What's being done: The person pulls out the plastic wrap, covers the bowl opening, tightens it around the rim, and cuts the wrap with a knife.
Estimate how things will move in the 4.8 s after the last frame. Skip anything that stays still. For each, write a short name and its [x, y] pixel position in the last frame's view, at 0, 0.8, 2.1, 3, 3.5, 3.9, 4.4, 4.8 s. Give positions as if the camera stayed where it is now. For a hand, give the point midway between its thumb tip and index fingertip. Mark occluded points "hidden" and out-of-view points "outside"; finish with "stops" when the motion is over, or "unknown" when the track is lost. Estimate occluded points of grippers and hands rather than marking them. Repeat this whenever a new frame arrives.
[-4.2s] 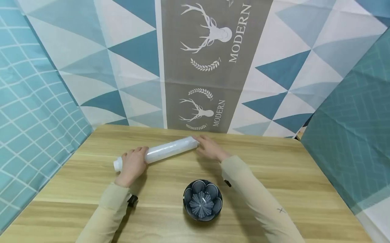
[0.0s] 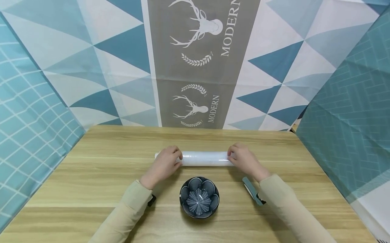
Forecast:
roll of plastic wrap: [197, 159] [196, 156] [195, 155] [196, 159] [197, 162] [197, 162] [198, 169] [199, 170]
right hand: [226, 158] [222, 159] [217, 155] [220, 162] [221, 162] [222, 170] [225, 173] [226, 172]

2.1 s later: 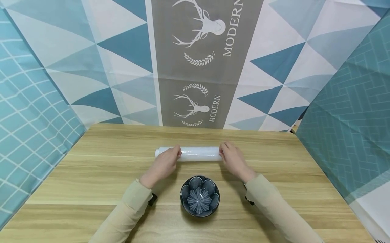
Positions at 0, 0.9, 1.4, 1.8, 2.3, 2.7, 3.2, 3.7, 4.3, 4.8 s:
roll of plastic wrap: [196, 154] [196, 158] [198, 162] [198, 162] [199, 168] [200, 169] [200, 171] stops
left hand: [176, 157] [175, 159] [174, 162] [174, 163] [174, 165] [174, 165] [173, 166] [171, 166] [169, 177] [167, 197]
right hand: [218, 154] [221, 161] [222, 161] [223, 169] [226, 172] [227, 172] [230, 171] [232, 170] [233, 177] [236, 199]

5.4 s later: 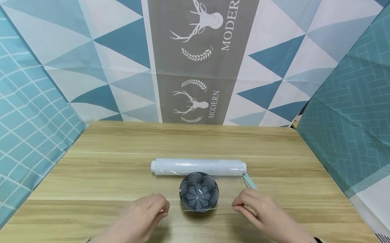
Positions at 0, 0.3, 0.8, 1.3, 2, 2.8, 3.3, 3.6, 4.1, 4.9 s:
left hand: [163, 216] [162, 220] [161, 225] [165, 224] [169, 206] [174, 198] [174, 199] [168, 193] [167, 209] [174, 199]
right hand: [231, 211] [229, 216] [226, 222] [224, 220] [220, 210] [217, 198] [217, 193] [218, 192] [221, 196] [216, 198]

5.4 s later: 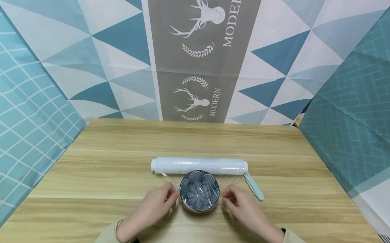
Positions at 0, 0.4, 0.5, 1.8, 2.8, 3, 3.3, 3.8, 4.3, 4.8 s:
left hand: [175, 199] [177, 202] [177, 202] [180, 208] [188, 206] [188, 207] [188, 207] [186, 204] [181, 194] [180, 193]
right hand: [219, 201] [213, 208] [213, 209] [215, 198] [213, 160] [214, 163] [214, 165] [216, 165] [219, 169] [220, 171]

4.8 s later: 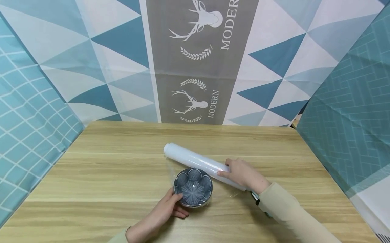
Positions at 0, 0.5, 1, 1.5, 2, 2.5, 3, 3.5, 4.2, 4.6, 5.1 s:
roll of plastic wrap: [203, 165] [204, 166] [207, 167] [210, 170] [213, 174] [214, 177] [216, 181] [217, 183] [217, 183] [218, 183] [220, 184]
dark flower-patterned bowl: [193, 188] [192, 187] [191, 187] [190, 186] [189, 185] [188, 184] [188, 182] [187, 181] [187, 181] [187, 180] [189, 178]
left hand: [179, 195] [178, 194] [176, 192] [174, 190] [172, 186] [170, 181] [170, 178] stops
right hand: [219, 173] [221, 176] [222, 179] [223, 185] [223, 189] [221, 191] [220, 196] [219, 199] [218, 184] stops

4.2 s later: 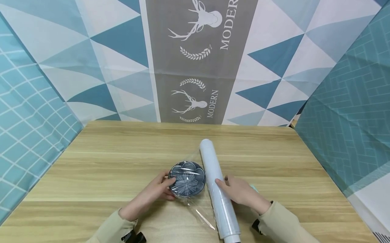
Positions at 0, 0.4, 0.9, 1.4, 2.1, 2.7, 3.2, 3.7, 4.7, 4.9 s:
mint green folding knife: [255, 189] [255, 189] [255, 189] [255, 189] [255, 189] [255, 189] [261, 202] [257, 198] [218, 159] [215, 157]
left hand: [171, 179] [170, 178] [171, 177] [170, 176] [167, 170] [173, 166] [180, 165] [186, 166] [202, 166] [206, 166]
right hand: [217, 183] [215, 181] [217, 184] [218, 185] [231, 184] [248, 192] [251, 196] [249, 193] [214, 151] [210, 150]

